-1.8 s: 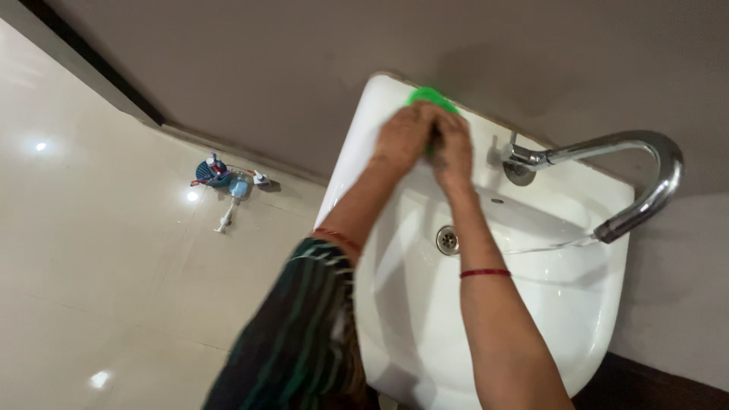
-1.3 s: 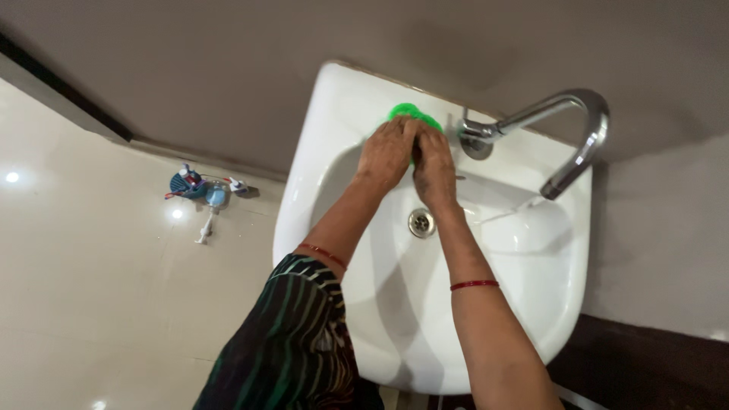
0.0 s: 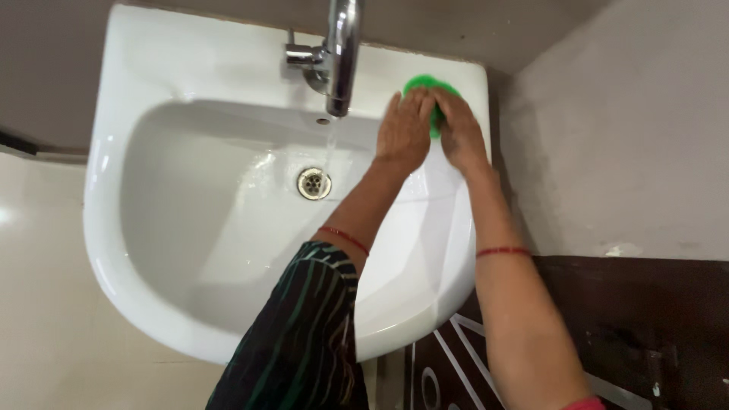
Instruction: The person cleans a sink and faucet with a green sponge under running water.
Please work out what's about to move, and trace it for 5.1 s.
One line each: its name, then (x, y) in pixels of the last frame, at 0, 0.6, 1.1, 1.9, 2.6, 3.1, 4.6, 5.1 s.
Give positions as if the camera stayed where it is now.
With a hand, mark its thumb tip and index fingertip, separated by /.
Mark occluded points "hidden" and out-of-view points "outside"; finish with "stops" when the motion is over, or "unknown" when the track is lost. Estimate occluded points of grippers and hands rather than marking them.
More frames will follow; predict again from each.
green scrubbing sponge: (432, 96) (475, 166) (474, 224) (458, 260) (371, 316) (281, 311) (240, 289) (243, 297)
left hand: (421, 123)/(428, 94) (468, 201)/(475, 172) (460, 254)/(465, 224) (438, 281)/(448, 256) (340, 333)/(356, 310) (261, 312)/(271, 294) (241, 307)/(260, 298) (226, 317)/(255, 302)
right hand: (441, 116)/(437, 89) (472, 202)/(484, 166) (474, 262)/(471, 222) (464, 297)/(458, 261) (376, 353)/(364, 314) (285, 319)/(280, 287) (256, 301)/(253, 292) (262, 295)/(259, 290)

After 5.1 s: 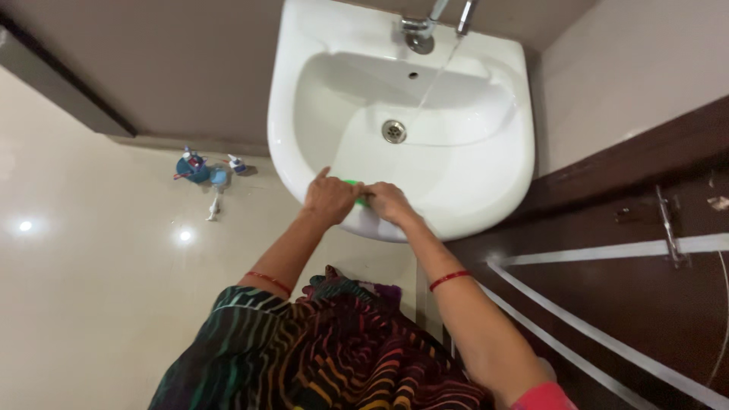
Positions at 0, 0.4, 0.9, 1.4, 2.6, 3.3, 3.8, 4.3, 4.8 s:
green scrubbing sponge: (355, 191) (422, 201) (451, 196) (459, 191) (488, 135) (443, 144) (427, 133) (359, 158) (341, 170)
left hand: (351, 195)/(365, 193) (422, 210)/(433, 205) (452, 196)/(454, 194) (472, 194)/(454, 203) (485, 163)/(478, 154) (446, 172)/(439, 152) (426, 163)/(421, 144) (367, 191)/(355, 165) (353, 212)/(350, 197)
right hand: (367, 193)/(361, 194) (434, 207)/(426, 206) (459, 205)/(451, 198) (474, 202)/(461, 200) (497, 147)/(491, 143) (455, 167)/(441, 149) (440, 153)/(424, 138) (383, 186)/(356, 163) (381, 199)/(347, 178)

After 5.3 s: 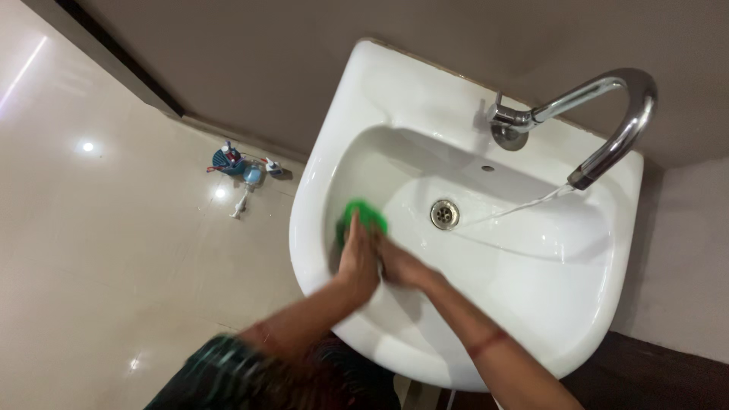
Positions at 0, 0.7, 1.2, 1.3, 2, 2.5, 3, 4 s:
green scrubbing sponge: (362, 222) (349, 237) (353, 193) (344, 232) (377, 255) (376, 258) (417, 294) (414, 301)
left hand: (364, 286)/(371, 245) (336, 320)/(344, 284) (329, 279)/(346, 247) (333, 317)/(346, 285) (376, 312)/(369, 297) (384, 302)/(380, 292) (422, 328)/(419, 322) (420, 323)/(406, 305)
right hand: (377, 262)/(370, 216) (389, 279)/(352, 241) (359, 236)/(353, 192) (353, 263)/(339, 233) (384, 277)/(378, 259) (385, 291)/(381, 277) (419, 306)/(422, 298) (417, 308)/(417, 300)

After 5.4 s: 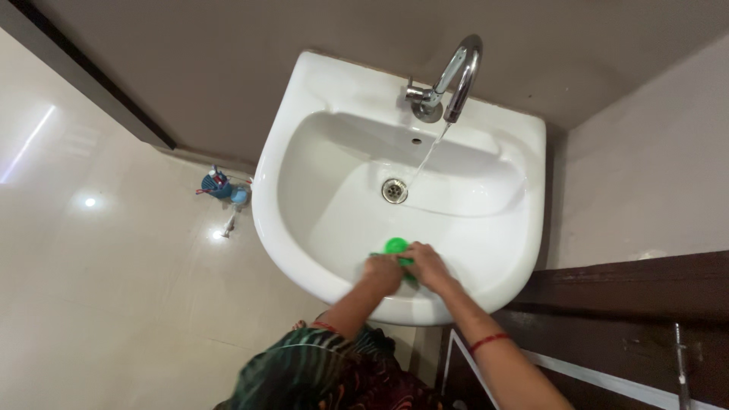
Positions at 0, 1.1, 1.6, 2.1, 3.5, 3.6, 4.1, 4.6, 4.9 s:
green scrubbing sponge: (399, 253) (369, 248) (361, 240) (395, 246) (438, 192) (442, 218) (362, 167) (412, 237) (344, 189)
left hand: (393, 274)/(389, 264) (366, 269)/(360, 258) (363, 270)/(356, 257) (398, 275)/(394, 265) (428, 224)/(425, 197) (428, 246)/(431, 222) (368, 210)/(363, 186) (412, 275)/(409, 260) (349, 236)/(343, 209)
right hand: (404, 267)/(398, 259) (378, 265)/(364, 253) (367, 263)/(356, 248) (401, 259)/(394, 249) (426, 227)/(432, 193) (431, 239)/(434, 223) (365, 187)/(358, 169) (404, 269)/(408, 246) (352, 223)/(339, 189)

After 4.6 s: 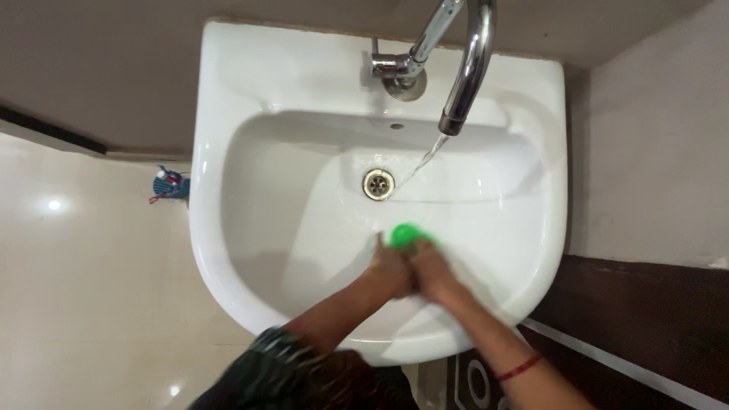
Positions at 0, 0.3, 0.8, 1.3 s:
green scrubbing sponge: (409, 239) (319, 196) (425, 216) (310, 160)
left hand: (415, 288)/(409, 266) (334, 253)/(323, 219) (420, 269)/(414, 223) (323, 210)/(304, 170)
right hand: (404, 280)/(406, 250) (336, 235)/(312, 199) (416, 264)/(419, 226) (319, 212)/(305, 164)

